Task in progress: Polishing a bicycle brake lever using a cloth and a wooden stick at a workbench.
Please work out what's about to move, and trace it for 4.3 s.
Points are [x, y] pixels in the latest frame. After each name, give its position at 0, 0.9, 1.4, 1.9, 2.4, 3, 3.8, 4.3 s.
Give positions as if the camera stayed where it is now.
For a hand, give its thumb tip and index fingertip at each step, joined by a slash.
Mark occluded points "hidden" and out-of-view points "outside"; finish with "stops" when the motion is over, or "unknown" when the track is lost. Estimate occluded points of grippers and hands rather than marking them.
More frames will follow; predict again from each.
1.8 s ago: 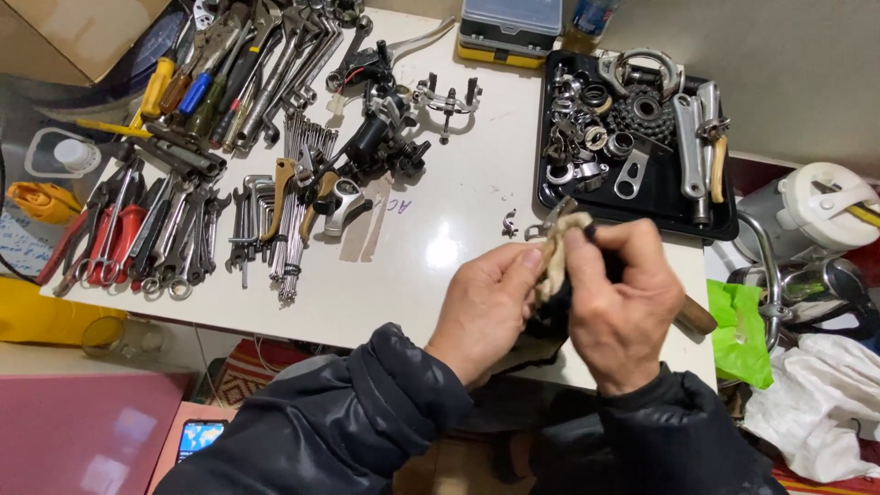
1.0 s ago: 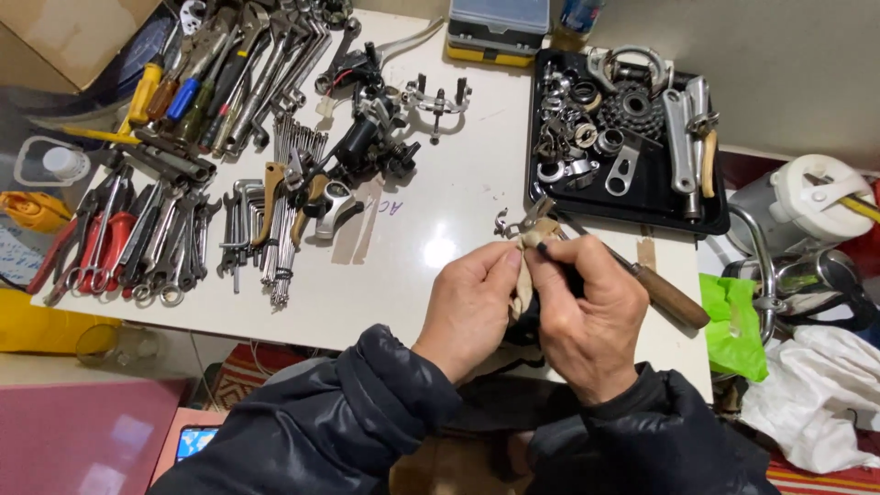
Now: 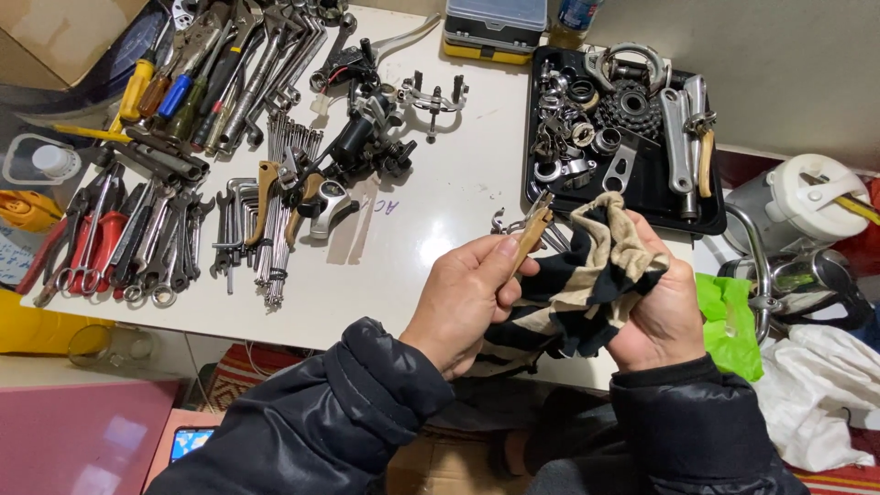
tan bicycle brake lever with metal clamp: [527, 242] [539, 244] [543, 246] [539, 245] [553, 278] [508, 274] [534, 248] [526, 213]
black and cream striped cloth: [584, 282] [553, 281] [548, 280] [562, 265] [556, 299] [538, 305] [542, 320] [553, 295]
left hand: [512, 241]/[534, 237] [537, 254]/[548, 242] [534, 257]/[547, 246] [539, 263]/[543, 255] [521, 246]/[513, 223] [497, 233]/[505, 220] [502, 257]/[514, 230] [489, 231]/[497, 245]
right hand: [611, 255]/[608, 213] [565, 230]/[571, 219] [556, 230]/[566, 199] [576, 228]/[569, 238] [570, 235]/[574, 206] [529, 273]/[538, 261] [549, 268]/[571, 241] [605, 216]/[588, 211]

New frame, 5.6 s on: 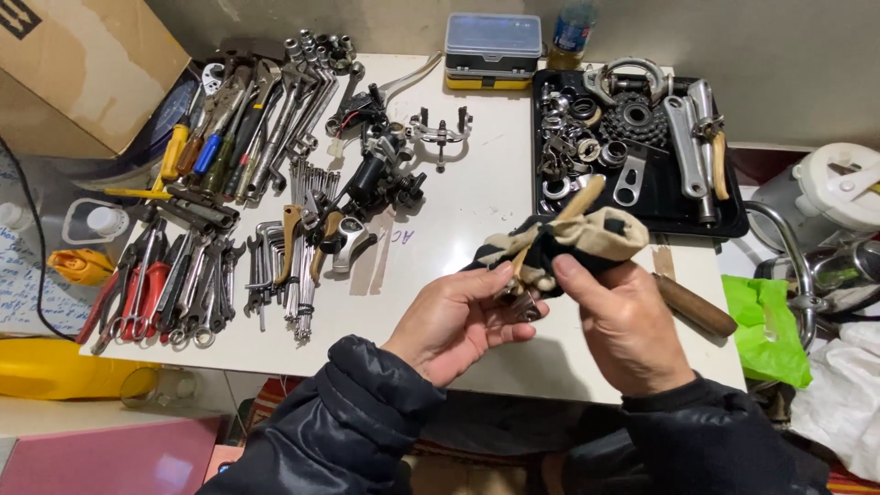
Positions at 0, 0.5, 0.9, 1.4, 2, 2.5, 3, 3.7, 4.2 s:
tan bicycle brake lever with metal clamp: [539, 242] [556, 259] [570, 273] [568, 265] [561, 275] [564, 278] [562, 281] [556, 292] [568, 284]
black and cream striped cloth: [575, 242] [601, 241] [591, 245] [591, 247] [592, 250] [610, 258] [591, 264] [602, 256] [618, 258]
left hand: [511, 269]/[536, 278] [547, 275]/[533, 266] [563, 276]/[567, 299] [542, 276]/[544, 289] [538, 282]/[543, 295] [549, 291]/[543, 291] [538, 285]/[545, 294] [543, 285]/[546, 290] [556, 287]/[562, 297]
right hand: [560, 260]/[546, 232] [578, 227]/[563, 238] [619, 214]/[601, 227] [553, 247]/[554, 250] [549, 254]/[566, 232] [640, 222]/[624, 219] [526, 271]/[542, 256] [555, 263]/[567, 252] [642, 221]/[629, 227]

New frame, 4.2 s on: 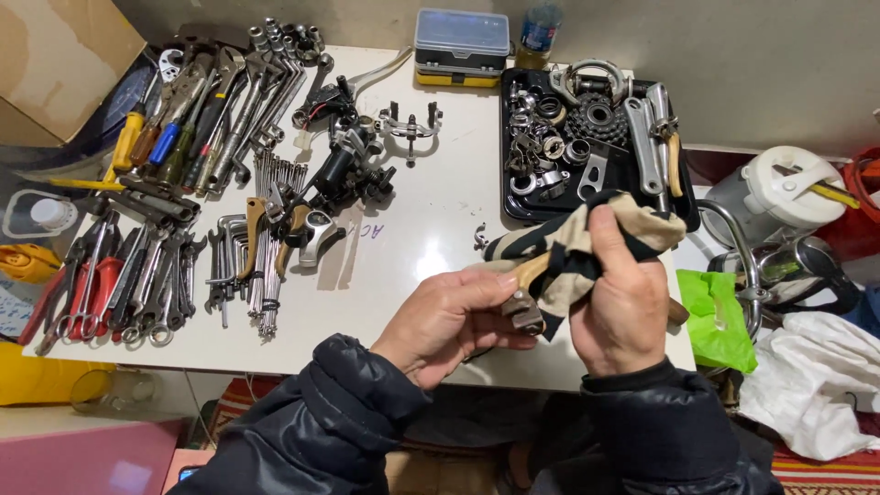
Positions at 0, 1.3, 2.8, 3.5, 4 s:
tan bicycle brake lever with metal clamp: [531, 272] [517, 287] [518, 266] [530, 290] [507, 297]
black and cream striped cloth: [577, 247] [565, 251] [563, 259] [573, 261] [553, 270]
left hand: [518, 275]/[525, 285] [516, 276]/[524, 270] [502, 264]/[517, 282] [499, 263]/[523, 287] [528, 319]/[507, 293]
right hand: [600, 212]/[588, 217] [555, 236]/[564, 234] [540, 244]/[541, 252] [584, 224]/[577, 219] [531, 245]/[548, 241]

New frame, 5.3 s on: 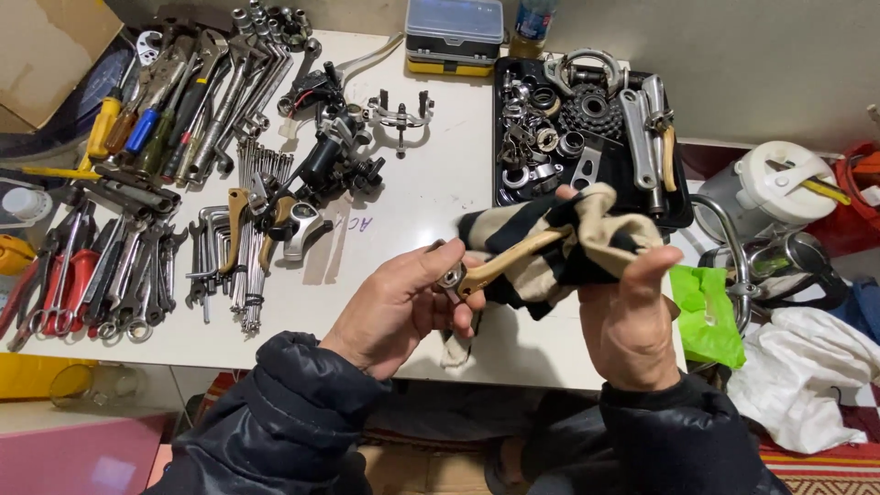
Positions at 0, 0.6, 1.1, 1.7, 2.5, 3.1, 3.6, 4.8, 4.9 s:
tan bicycle brake lever with metal clamp: [503, 260] [504, 289] [513, 298] [504, 306] [495, 283] [492, 279] [502, 265] [498, 256] [494, 259]
black and cream striped cloth: [557, 247] [546, 341] [546, 328] [533, 329] [538, 317] [530, 308] [536, 281] [474, 302] [473, 306]
left hand: [454, 244]/[487, 265] [472, 315]/[488, 293] [497, 305]/[487, 315] [482, 306]/[479, 324] [468, 357]/[491, 273] [490, 306]/[494, 282] [489, 299]/[494, 268] [464, 302]/[474, 301] [465, 301]/[473, 303]
right hand: [675, 247]/[582, 206] [560, 247]/[554, 281] [554, 239]/[543, 272] [549, 249]/[534, 261] [576, 249]/[557, 257] [581, 219]/[559, 225] [598, 220]/[555, 230] [481, 275]/[481, 273] [472, 280]/[473, 277]

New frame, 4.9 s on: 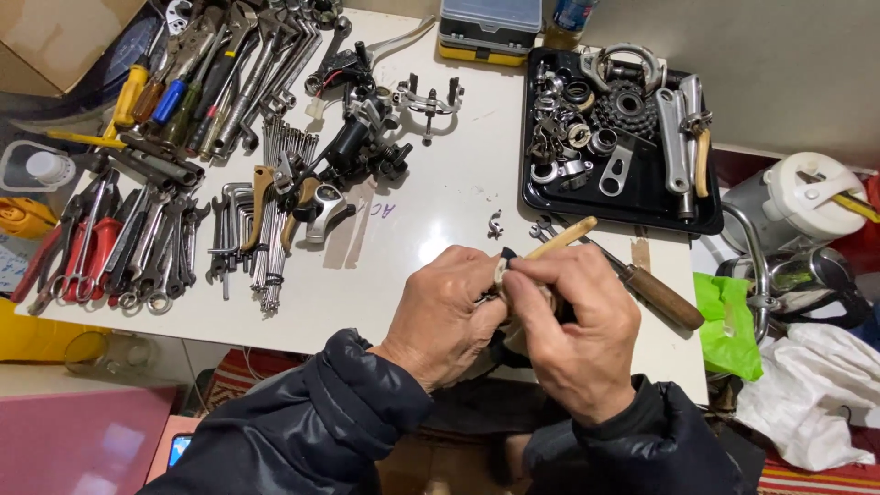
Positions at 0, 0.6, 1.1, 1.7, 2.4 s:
tan bicycle brake lever with metal clamp: [536, 253] [528, 271] [534, 288] [550, 300] [525, 286]
black and cream striped cloth: [513, 300] [566, 272] [544, 274] [566, 306] [539, 282]
left hand: [501, 293]/[508, 297] [516, 294]/[530, 266] [539, 311]/[549, 316] [545, 326]/[556, 335] [518, 296]/[535, 311]
right hand: [514, 273]/[515, 270] [628, 218]/[611, 206] [567, 251]/[567, 237] [567, 256]/[563, 246] [567, 250]/[559, 227]

